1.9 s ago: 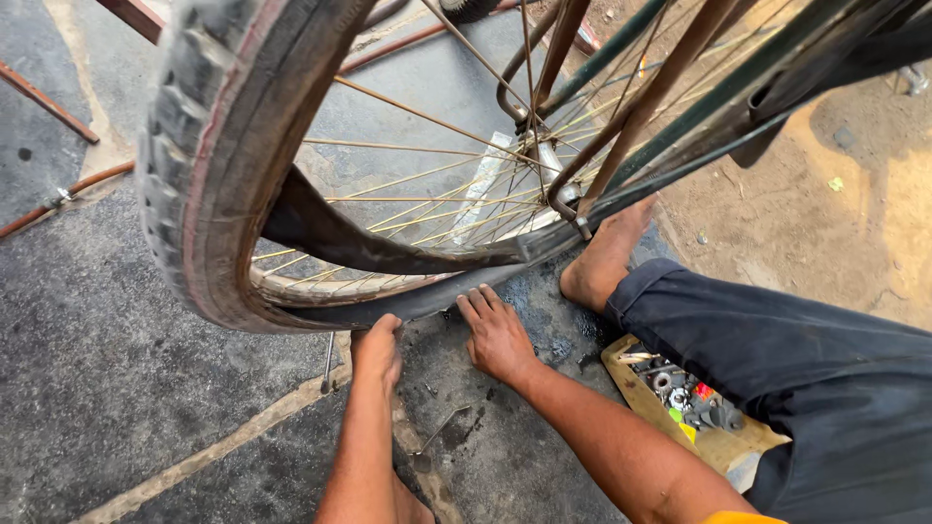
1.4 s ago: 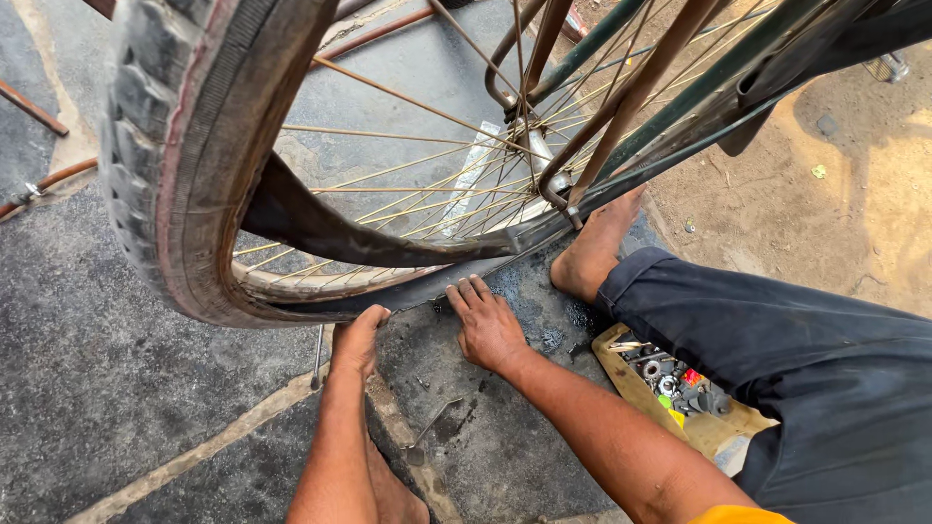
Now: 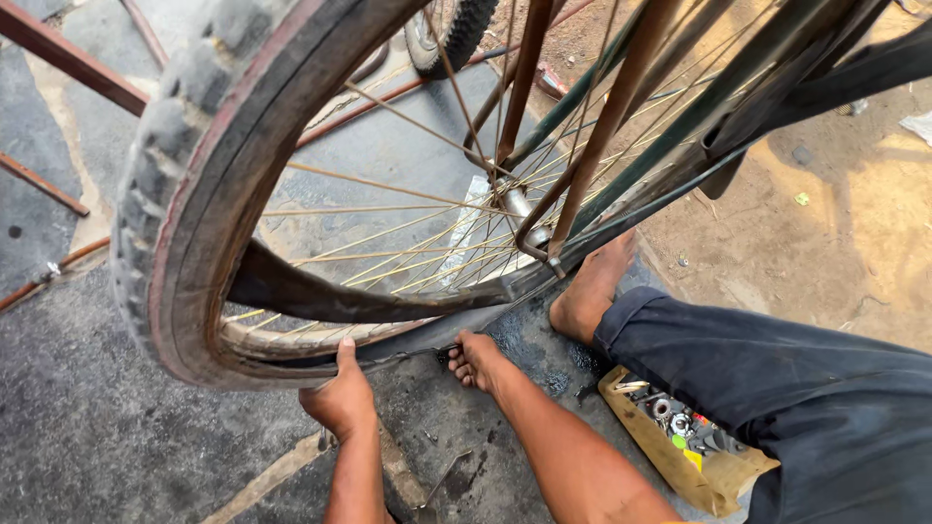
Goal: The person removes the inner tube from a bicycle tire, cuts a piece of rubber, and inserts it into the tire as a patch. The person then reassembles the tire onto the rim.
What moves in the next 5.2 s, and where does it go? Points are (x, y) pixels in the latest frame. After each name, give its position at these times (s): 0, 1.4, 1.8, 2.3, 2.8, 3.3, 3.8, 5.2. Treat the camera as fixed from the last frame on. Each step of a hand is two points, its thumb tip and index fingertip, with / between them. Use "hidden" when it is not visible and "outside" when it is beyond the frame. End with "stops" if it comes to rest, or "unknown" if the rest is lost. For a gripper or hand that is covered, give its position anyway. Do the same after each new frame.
worn bicycle tire on spoked wheel: (197, 196) (178, 152) (177, 183) (220, 197) (232, 199) (233, 203) (203, 206) (158, 220)
left hand: (344, 338)/(329, 346) (341, 339)/(321, 347) (337, 340)/(321, 346) (346, 334)/(327, 341) (353, 362)/(335, 349) (381, 349)/(363, 332) (377, 332)/(362, 332) (234, 338)/(171, 340)
right hand: (455, 333)/(452, 350) (544, 323)/(543, 293) (574, 276)/(578, 267) (557, 307)/(583, 268) (521, 330)/(527, 295) (417, 389)/(415, 345) (435, 387)/(415, 345) (528, 330)/(516, 297)

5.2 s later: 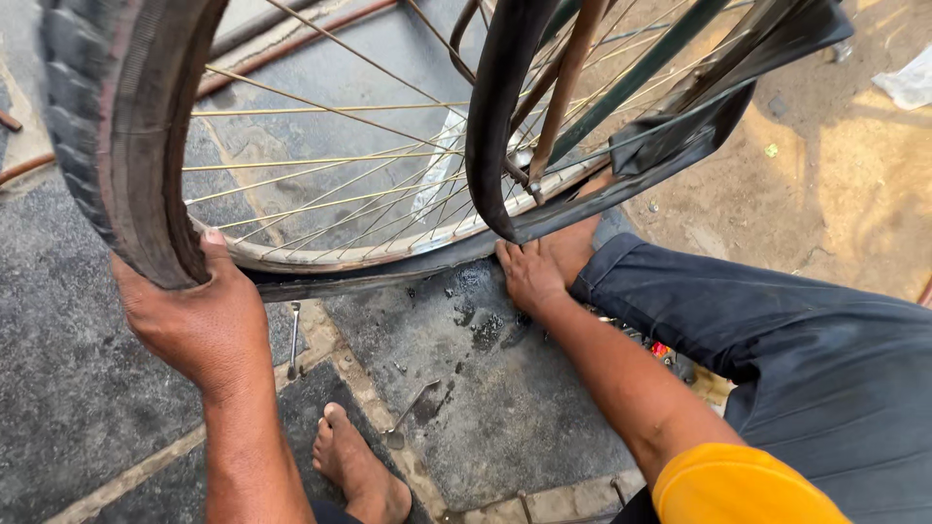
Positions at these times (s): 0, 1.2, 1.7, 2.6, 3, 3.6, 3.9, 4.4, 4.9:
worn bicycle tire on spoked wheel: (124, 124) (247, 88) (255, 102) (228, 91) (233, 122) (141, 148) (273, 84) stops
dark rubber piece with brown edge: hidden hidden hidden hidden hidden hidden hidden (585, 278) (565, 289)
left hand: (216, 245)/(147, 239) (215, 241)/(189, 256) (226, 240)/(193, 252) (248, 272)/(172, 243) (259, 266)/(183, 235) (255, 265)/(177, 244) (299, 306)/(263, 288) (416, 366)/(404, 350) (404, 369)/(392, 363)
right hand: (513, 273)/(503, 240) (584, 223)/(584, 196) (574, 220)/(566, 181) (443, 285)/(433, 259) (443, 278)/(433, 258) (472, 307)/(457, 290) (768, 156)/(762, 126) (699, 325)/(697, 320) (579, 269)/(578, 263)

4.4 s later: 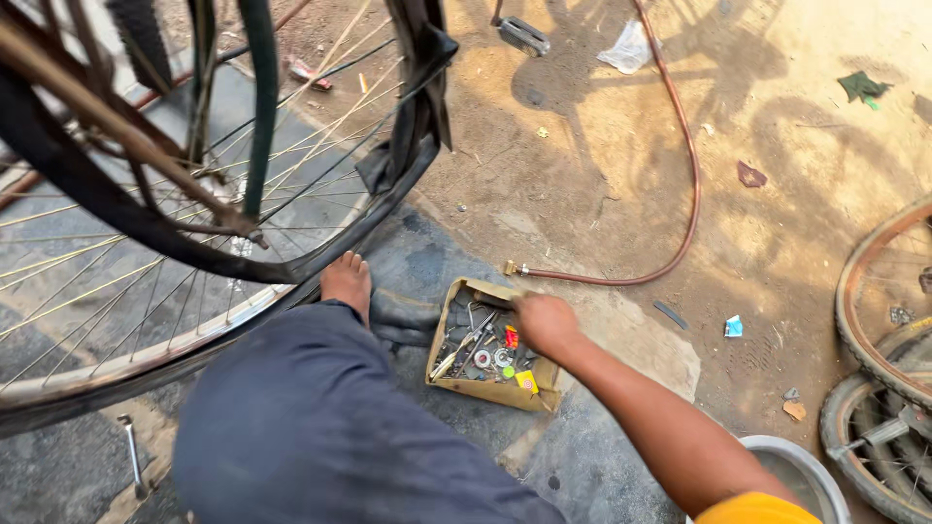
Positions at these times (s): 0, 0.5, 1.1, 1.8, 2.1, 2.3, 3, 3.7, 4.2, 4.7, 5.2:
dark rubber piece with brown edge: (408, 313) (412, 326) (462, 247) (104, 406) (130, 517) (183, 506) (163, 512) outside outside outside outside
left hand: (261, 462)/(250, 450) (227, 475)/(219, 472) (117, 446)/(119, 435) (43, 439)/(8, 369) outside/(85, 459) (145, 514)/(197, 450) (173, 492)/(195, 454) (350, 269)/(355, 264) outside outside outside
right hand: (519, 319)/(520, 315) (419, 302)/(420, 297) (499, 248)/(483, 236) (187, 408)/(140, 383) (146, 501)/(121, 376) (186, 494)/(204, 438) (129, 471)/(156, 444) (545, 368)/(543, 363) (454, 301)/(455, 297) (356, 384)/(367, 372) (434, 364)/(454, 383)

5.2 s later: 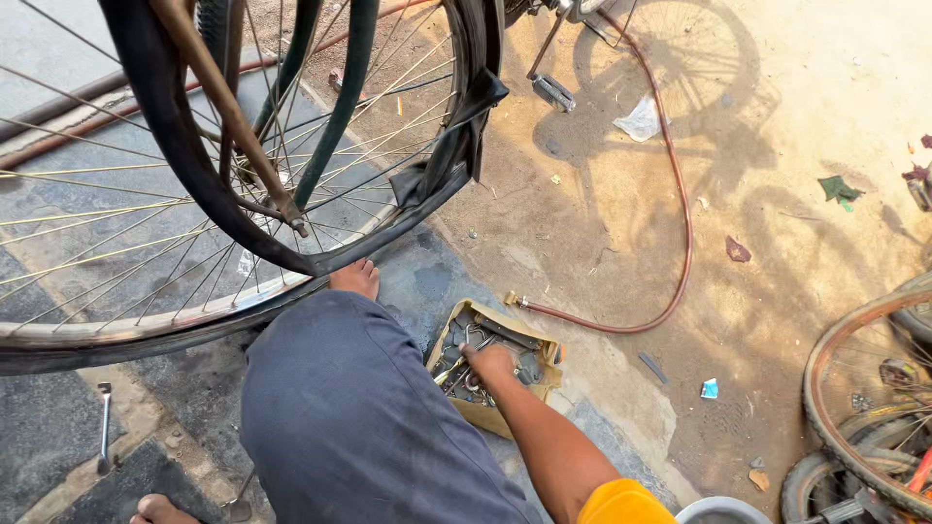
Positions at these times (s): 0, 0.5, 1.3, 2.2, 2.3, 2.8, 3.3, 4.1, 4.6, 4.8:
dark rubber piece with brown edge: outside (41, 414) (103, 411) (176, 375) (139, 377) (163, 369) outside (146, 364) (92, 385) (188, 376)
left hand: (149, 442)/(131, 452) (72, 438)/(41, 457) (91, 409)/(91, 390) (146, 373)/(147, 348) (117, 382)/(115, 352) (125, 374)/(124, 333) outside (130, 379)/(132, 348) (83, 395)/(84, 365) (176, 383)/(175, 362)
right hand: (462, 344)/(475, 368) (504, 357)/(503, 364) (614, 317)/(630, 315) (252, 428)/(200, 379) (253, 444)/(205, 388) (311, 404)/(307, 361) (293, 492)/(285, 453) (288, 469)/(261, 443) (295, 481)/(316, 468) (285, 478)/(280, 465)

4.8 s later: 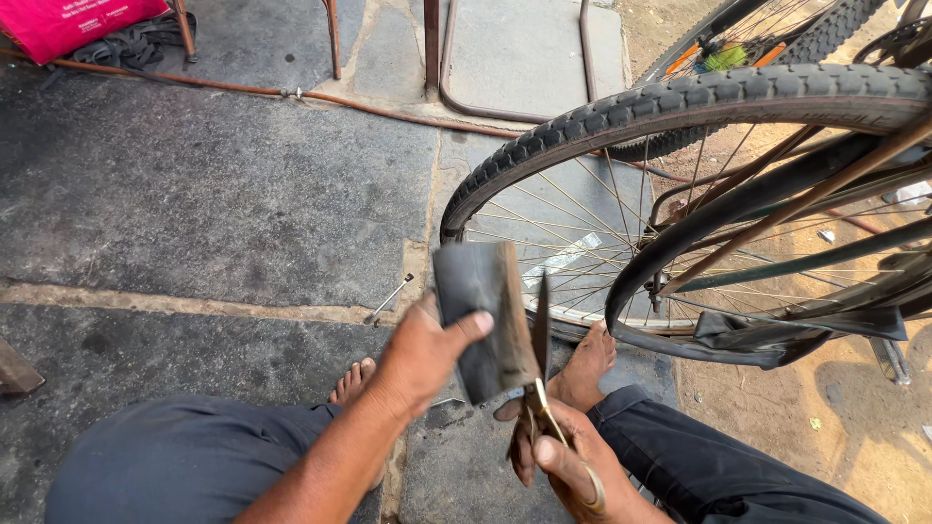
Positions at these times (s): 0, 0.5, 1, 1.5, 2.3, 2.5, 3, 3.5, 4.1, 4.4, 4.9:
worn bicycle tire on spoked wheel: (532, 148) (532, 148) (532, 148) (532, 148) (532, 148) (532, 148) (532, 148) (532, 148) (532, 148) (532, 148) (570, 114)
dark rubber piece with brown edge: (485, 317) (497, 339) (507, 360) (454, 333) (479, 390) (520, 367) (470, 359) (489, 358) (481, 379) (439, 371) (521, 243)
gray rubber piece: hidden hidden hidden (418, 335) (441, 405) (449, 423) (443, 440) stops
brass-handled scissors: (536, 393) (541, 388) (553, 361) (554, 429) (512, 465) stops
left hand: (484, 318)/(477, 302) (500, 343)/(498, 328) (507, 364)/(502, 350) (452, 337)/(435, 328) (462, 379)/(458, 377) (451, 388)/(432, 388) (462, 342)/(469, 331) (465, 349)/(487, 356) (465, 384)/(469, 361) (436, 353)/(429, 332) (451, 244)/(408, 202)
right hand: (541, 438)/(506, 424) (538, 422)/(518, 428) (544, 399)/(522, 412) (542, 457)/(566, 430) (491, 374)/(498, 374) (519, 353)/(523, 355) (488, 400)/(494, 389) (502, 362)/(516, 366) (483, 380)/(493, 369) (474, 382)/(479, 337) (532, 267)/(537, 257)

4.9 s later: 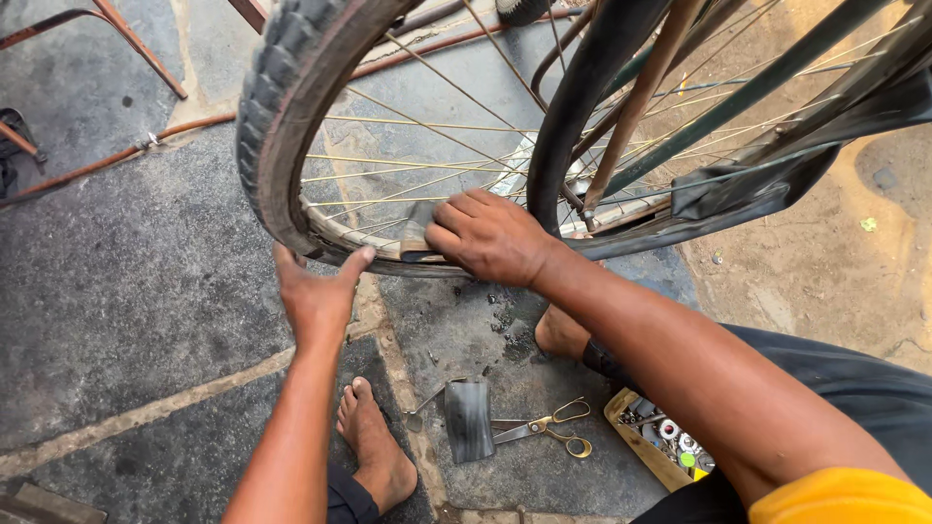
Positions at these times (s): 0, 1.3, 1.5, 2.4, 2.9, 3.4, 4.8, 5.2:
worn bicycle tire on spoked wheel: (291, 109) (291, 73) (302, 86) (332, 117) (312, 120) (330, 124) (335, 106) (393, 120)
dark rubber piece with brown edge: (418, 233) (409, 228) (407, 227) (336, 261) (368, 274) (338, 255) hidden hidden
left hand: (364, 257)/(295, 239) (328, 271)/(295, 248) (322, 269)/(295, 245) (341, 270)/(319, 234) (333, 265)/(299, 228) (347, 273)/(313, 240) (350, 251)/(289, 198) (381, 217)/(323, 177)
right hand: (446, 250)/(443, 239) (436, 228)/(432, 214) (434, 227)/(430, 214) (350, 268)/(336, 251) (387, 258)/(380, 252) (350, 252)/(354, 231) (343, 329)/(339, 271) (338, 345)/(338, 266)

